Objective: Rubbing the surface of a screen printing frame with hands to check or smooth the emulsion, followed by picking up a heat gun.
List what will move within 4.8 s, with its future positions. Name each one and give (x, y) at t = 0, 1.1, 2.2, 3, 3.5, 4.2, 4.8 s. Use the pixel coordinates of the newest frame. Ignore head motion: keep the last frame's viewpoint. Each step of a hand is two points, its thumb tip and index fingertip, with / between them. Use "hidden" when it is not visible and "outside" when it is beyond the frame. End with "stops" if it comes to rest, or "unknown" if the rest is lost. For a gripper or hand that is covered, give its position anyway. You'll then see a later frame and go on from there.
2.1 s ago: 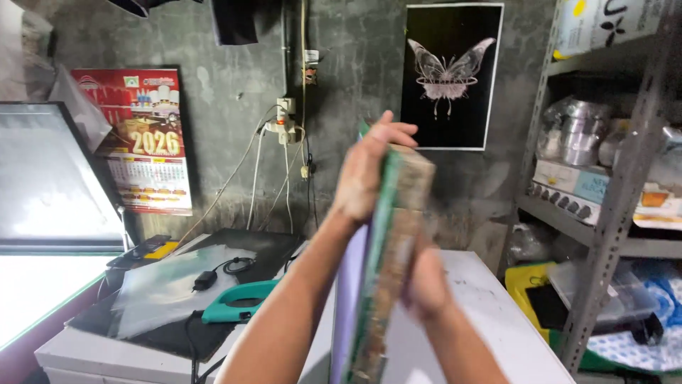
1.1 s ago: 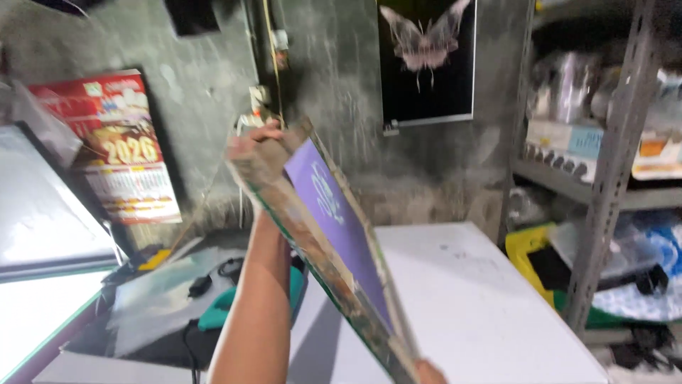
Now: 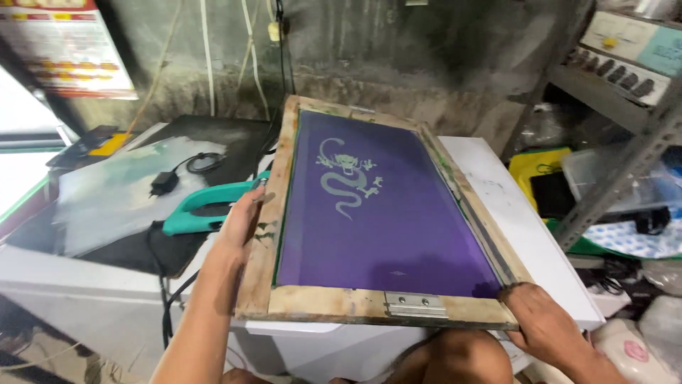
left hand: (264, 188)/(278, 190) (301, 229)/(282, 245) (362, 231)/(357, 205) (345, 235)/(344, 205) (350, 210)/(339, 215) (338, 252)/(332, 201) (350, 238)/(348, 204)
right hand: (510, 326)/(499, 300) (502, 342)/(498, 304) (370, 237)/(374, 209) (362, 250)/(354, 222) (369, 238)/(360, 216) (353, 248)/(337, 225) (394, 209)/(399, 186)

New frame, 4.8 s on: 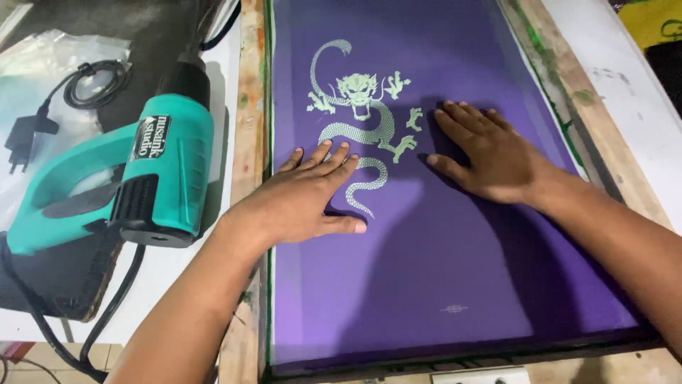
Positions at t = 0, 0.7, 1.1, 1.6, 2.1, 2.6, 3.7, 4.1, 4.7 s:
left hand: (362, 228)/(355, 156) (342, 185)/(335, 143) (346, 200)/(341, 155) (362, 263)/(352, 160) (366, 240)/(352, 157) (360, 169)/(346, 118) (349, 155)/(335, 109) (353, 167)/(338, 112) (385, 277)/(406, 213)
right hand: (433, 156)/(441, 107) (374, 250)/(357, 203) (385, 217)/(369, 169) (407, 172)/(409, 120) (410, 169)/(411, 125) (409, 175)/(402, 134) (417, 178)/(403, 130) (417, 178)/(404, 130) (401, 175)/(386, 135)

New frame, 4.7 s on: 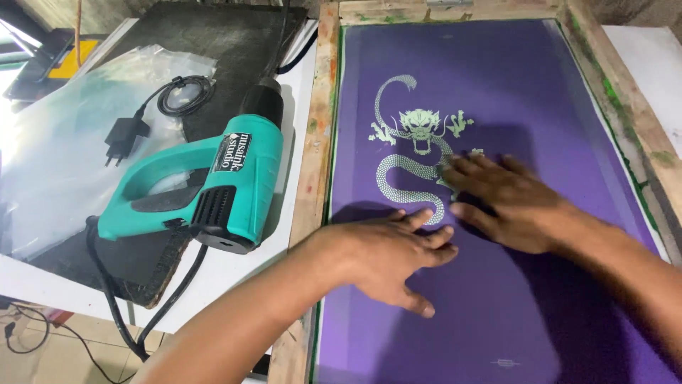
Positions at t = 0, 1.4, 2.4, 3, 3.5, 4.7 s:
left hand: (433, 315)/(457, 252) (414, 242)/(419, 190) (386, 173)/(388, 149) (387, 174)/(390, 146) (389, 178)/(389, 151) (411, 217)/(395, 159)
right hand: (453, 212)/(440, 170) (473, 121)/(484, 96) (496, 102)/(538, 89) (641, 36)/(503, 73) (465, 66)/(451, 80) (354, 109)/(360, 85)

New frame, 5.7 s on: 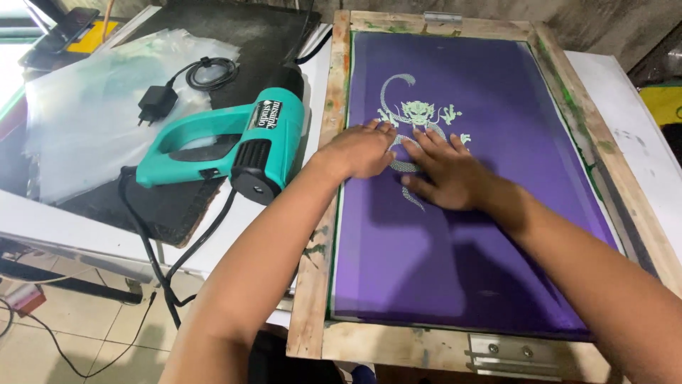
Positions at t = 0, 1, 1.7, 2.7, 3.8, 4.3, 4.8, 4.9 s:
left hand: (393, 152)/(394, 130) (411, 177)/(412, 146) (416, 194)/(401, 139) (404, 168)/(410, 151) (405, 178)/(389, 132) (429, 223)/(428, 188) (425, 217)/(427, 180) (425, 220)/(430, 186)
right hand: (403, 179)/(403, 138) (411, 159)/(420, 128) (418, 152)/(430, 118) (445, 170)/(436, 142) stops

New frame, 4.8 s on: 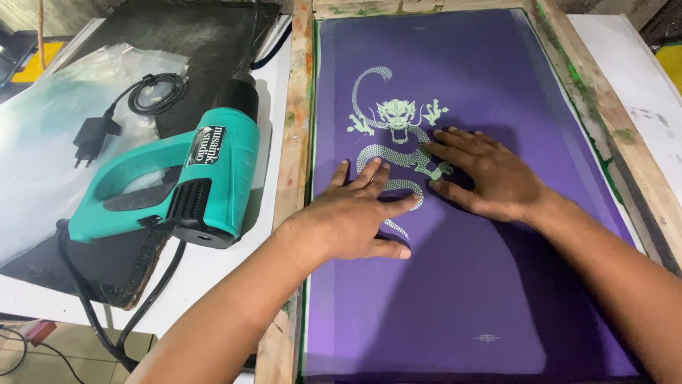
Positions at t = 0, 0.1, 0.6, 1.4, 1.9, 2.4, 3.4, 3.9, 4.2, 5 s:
left hand: (410, 253)/(412, 201) (410, 258)/(416, 208) (404, 228)/(399, 174) (368, 265)/(350, 170) (370, 267)/(350, 170) (401, 262)/(366, 167) (438, 196)/(404, 157) (493, 244)/(474, 191) (444, 200)/(413, 158) (463, 220)/(445, 179)
right hand: (432, 186)/(424, 145) (432, 185)/(424, 145) (433, 185)/(426, 145) (390, 261)/(364, 206) (370, 115)/(379, 81) (418, 170)/(422, 126) (451, 202)/(444, 167) (477, 180)/(476, 153) (468, 193)/(468, 162) (453, 196)/(460, 161)

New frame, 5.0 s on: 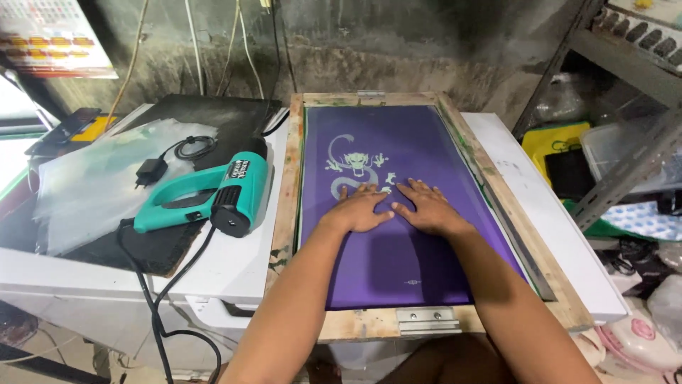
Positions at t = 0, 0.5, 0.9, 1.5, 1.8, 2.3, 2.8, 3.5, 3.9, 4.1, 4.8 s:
teal heat gun: (213, 194) (213, 194) (213, 194) (213, 194) (213, 194) (213, 194) (213, 194) (213, 194) (213, 194) (213, 194) (227, 169)
right hand: (392, 203)/(397, 187) (394, 202)/(399, 187) (394, 202)/(398, 187) (396, 203)/(400, 188) (397, 202)/(400, 187) (430, 191)/(429, 181) (420, 179)/(423, 178) (414, 195)/(420, 186) (420, 193)/(423, 185) (419, 193)/(424, 186) (425, 194)/(426, 189)

